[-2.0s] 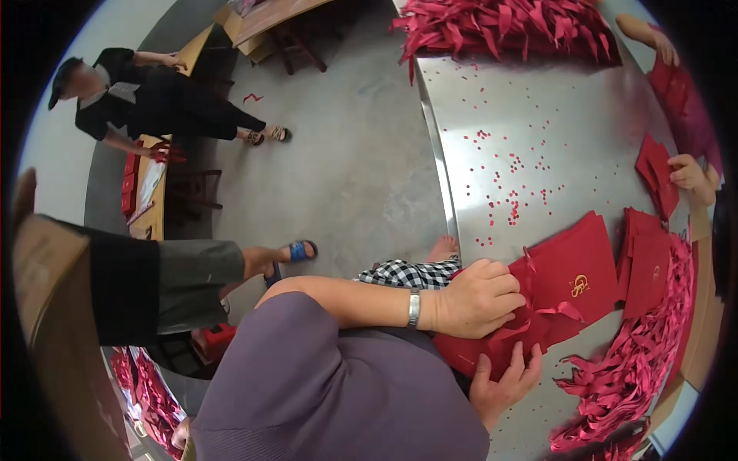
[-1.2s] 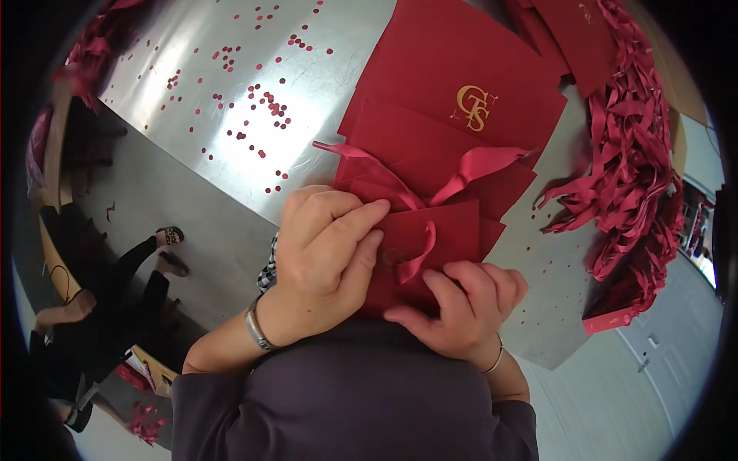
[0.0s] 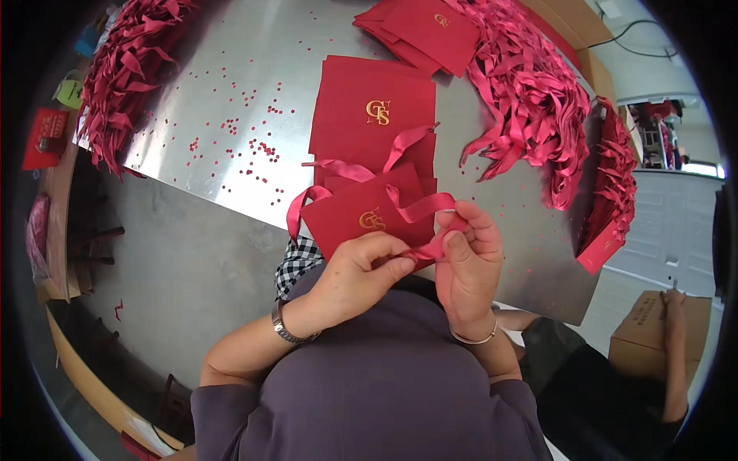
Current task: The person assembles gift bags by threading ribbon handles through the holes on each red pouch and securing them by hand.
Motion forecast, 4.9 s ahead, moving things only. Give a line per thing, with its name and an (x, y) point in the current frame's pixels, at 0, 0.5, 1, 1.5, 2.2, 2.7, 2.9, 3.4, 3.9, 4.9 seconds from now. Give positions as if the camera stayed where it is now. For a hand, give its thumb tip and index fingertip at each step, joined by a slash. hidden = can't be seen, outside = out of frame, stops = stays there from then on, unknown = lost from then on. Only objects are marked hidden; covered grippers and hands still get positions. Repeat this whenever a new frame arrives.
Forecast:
red gift bag with gold logo: (367, 214) (358, 219) (351, 232) (351, 243) (332, 248) (343, 240) (345, 240) (337, 242) (338, 236) (352, 224)
pink satin ribbon: (427, 207) (405, 204) (401, 217) (408, 210) (399, 204) (390, 201) (392, 199) (392, 199) (384, 191) (390, 200)
left hand: (408, 265)/(412, 255) (383, 276)/(385, 263) (331, 235)/(333, 204) (340, 233)/(342, 222) (332, 234)/(333, 222) (329, 232)/(328, 218) (324, 229)/(327, 215) (324, 227)/(328, 213) (321, 225)/(324, 215) (324, 219)/(324, 219)
right hand: (449, 236)/(459, 198) (397, 272)/(402, 260) (370, 253)/(373, 243) (364, 236)/(372, 232) (350, 232)/(358, 231) (341, 224)/(350, 227) (344, 227)/(351, 228) (343, 224)/(350, 225) (335, 218)/(347, 224) (342, 246)/(346, 218)

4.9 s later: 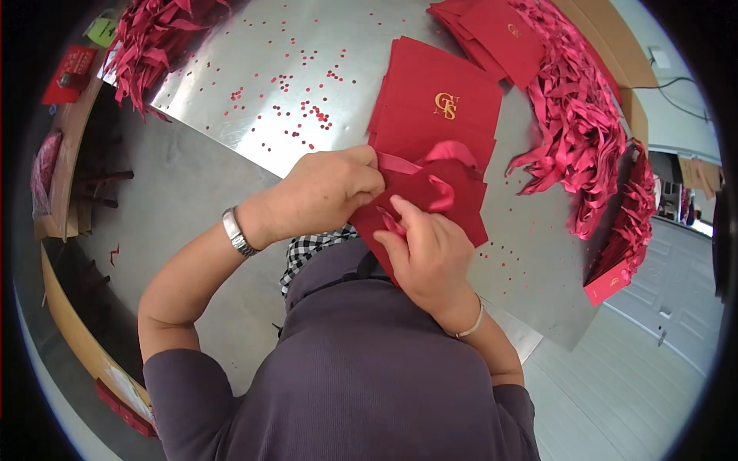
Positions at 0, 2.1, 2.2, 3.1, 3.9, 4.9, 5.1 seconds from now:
red gift bag with gold logo: (421, 213) (398, 207) (405, 210) (595, 277) (603, 287) stops
red gift bag with gold logo: (441, 105) (441, 105) (441, 105) (423, 105) (429, 135) (422, 219) (414, 214)
pink satin ribbon: (441, 194) (394, 180) (399, 194) hidden hidden hidden hidden
pink satin ribbon: hidden hidden hidden hidden (537, 193) (515, 218) (513, 215)
left hand: (366, 198)/(366, 198) (362, 243)/(358, 245) (359, 239)/(357, 237) (405, 198)/(419, 174) (414, 181)/(434, 147) (424, 202)/(438, 166) (433, 191)/(443, 155)
right hand: (381, 230)/(394, 202) (401, 257)/(447, 214) (413, 252)/(473, 218) (595, 314)/(602, 315) (513, 220)/(516, 218) (447, 244)/(454, 240) (443, 243)/(450, 240)

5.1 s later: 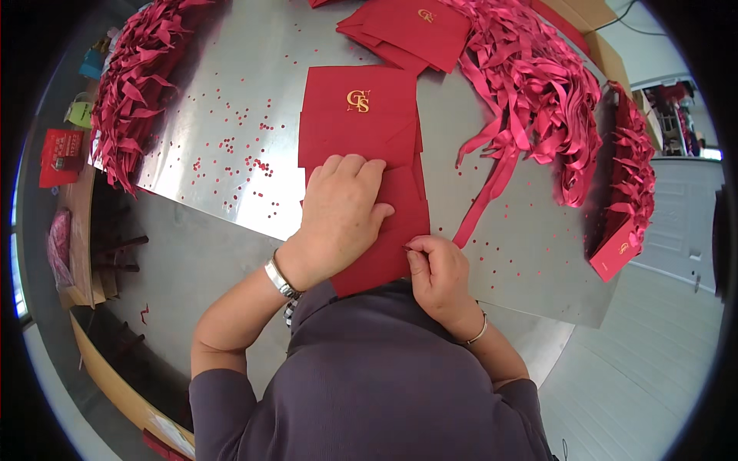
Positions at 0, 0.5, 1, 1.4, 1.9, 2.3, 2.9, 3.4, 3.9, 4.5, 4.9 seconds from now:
red gift bag with gold logo: (371, 230) (373, 240) (375, 208) (375, 202) (367, 236) (385, 231) (376, 231) (377, 237) (375, 243) stops
pink satin ribbon: (481, 205) (481, 203) (487, 200) (491, 190) (472, 203) (495, 195) (483, 196) (484, 193) (482, 190) stops
left hand: (384, 204)/(381, 167) (377, 218)/(367, 193) (382, 201)/(375, 178) (383, 196)/(378, 175) (381, 201)/(378, 183) (387, 201)/(391, 189) (380, 209)/(390, 197) (380, 211)/(386, 195) (380, 210)/(389, 195) (382, 204)/(387, 193) (384, 204)/(391, 190)
right hand: (409, 252)/(415, 247) (404, 250)/(409, 245) (393, 220)/(396, 211) (388, 207)/(396, 207) (392, 210)/(400, 209) (415, 216)/(420, 212) (405, 212)/(409, 210) (402, 208)/(409, 210) (401, 208)/(405, 206) stops

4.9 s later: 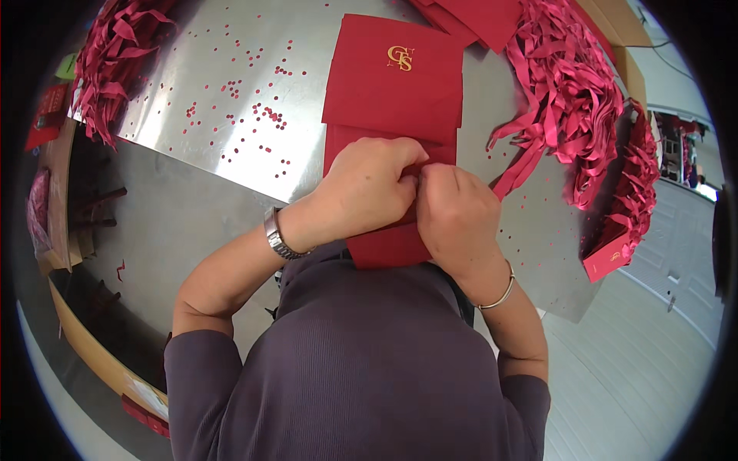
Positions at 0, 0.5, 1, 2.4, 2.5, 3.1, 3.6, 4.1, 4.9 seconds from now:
red gift bag with gold logo: (394, 219) (389, 216) (392, 215) (402, 205) (393, 216) (403, 192) (400, 210) (397, 208) (393, 208)
pink satin ribbon: (511, 176) (514, 174) (400, 158) (399, 141) (393, 144) (409, 126) (406, 143) (403, 138) (402, 137)
left hand: (407, 177)/(415, 162) (410, 167)/(414, 170) (299, 110)/(303, 96) (362, 184)/(359, 170) (360, 191)/(357, 176) (363, 169)/(364, 156) (358, 189)/(365, 182) (358, 190)/(366, 176) (355, 187)/(362, 175)
right hand: (425, 180)/(431, 179) (419, 187)/(433, 167) (414, 191)/(426, 158) (441, 215)/(449, 194) (395, 218)/(405, 197) (390, 206)/(396, 186) (385, 203)/(391, 190) (384, 193)/(389, 190) (381, 195)/(388, 192)

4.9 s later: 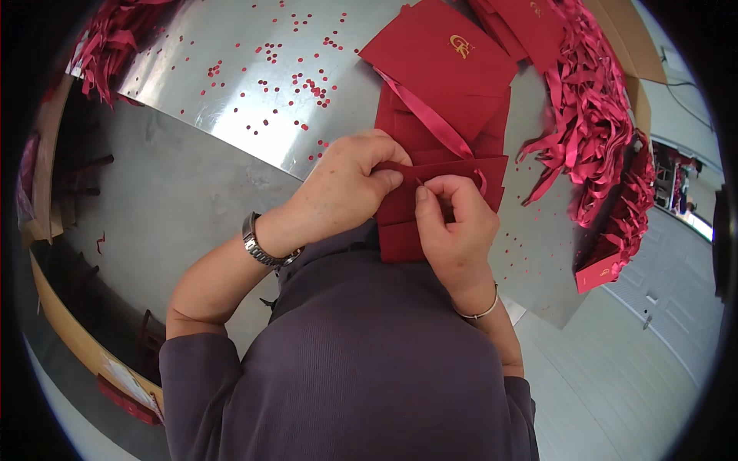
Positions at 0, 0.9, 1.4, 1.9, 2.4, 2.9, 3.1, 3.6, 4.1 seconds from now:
red gift bag with gold logo: (429, 207) (427, 203) (440, 203) (441, 192) (441, 200) (445, 212) (441, 207) (460, 203) (458, 121)
pink satin ribbon: (450, 138) (439, 124) (456, 132) (452, 124) (438, 129) (437, 150) (438, 140) (474, 153) (488, 117)
left hand: (393, 180)/(400, 169) (394, 174)/(410, 158) (404, 163)/(412, 150) (407, 162)/(411, 153) (399, 175)/(413, 161) (404, 194)/(412, 175) (408, 187)/(416, 170) (396, 162)/(402, 147) (414, 79)/(423, 65)
right hand: (419, 193)/(428, 191) (422, 180)/(425, 180) (442, 183)/(448, 181) (435, 173)/(441, 172) (431, 175)/(433, 174) (426, 178)/(432, 183) (453, 166)/(460, 170) (499, 199)/(510, 197) (443, 168)/(445, 161)

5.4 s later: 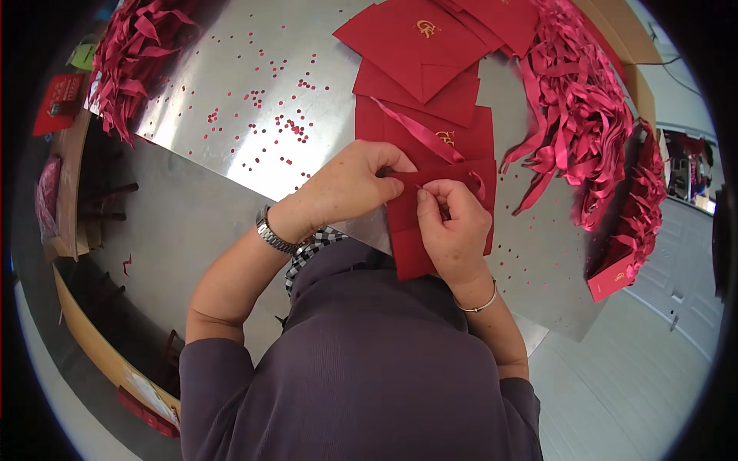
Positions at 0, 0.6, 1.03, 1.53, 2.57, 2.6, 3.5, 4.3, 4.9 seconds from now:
left hand: (396, 187)/(407, 178) (400, 186)/(405, 177) (401, 180)/(406, 177) (399, 181)/(410, 174) (404, 180)/(409, 171) (404, 180)/(409, 172) (406, 180)/(413, 173) (408, 200)/(411, 189) (399, 203)/(402, 198)
right hand: (422, 194)/(428, 194) (425, 192)/(432, 191) (432, 194)/(435, 190) (425, 189)/(429, 185) (437, 193)/(443, 184) (437, 194)/(442, 184) (426, 184)/(432, 182) (422, 194)/(429, 182) (404, 221)/(422, 200)

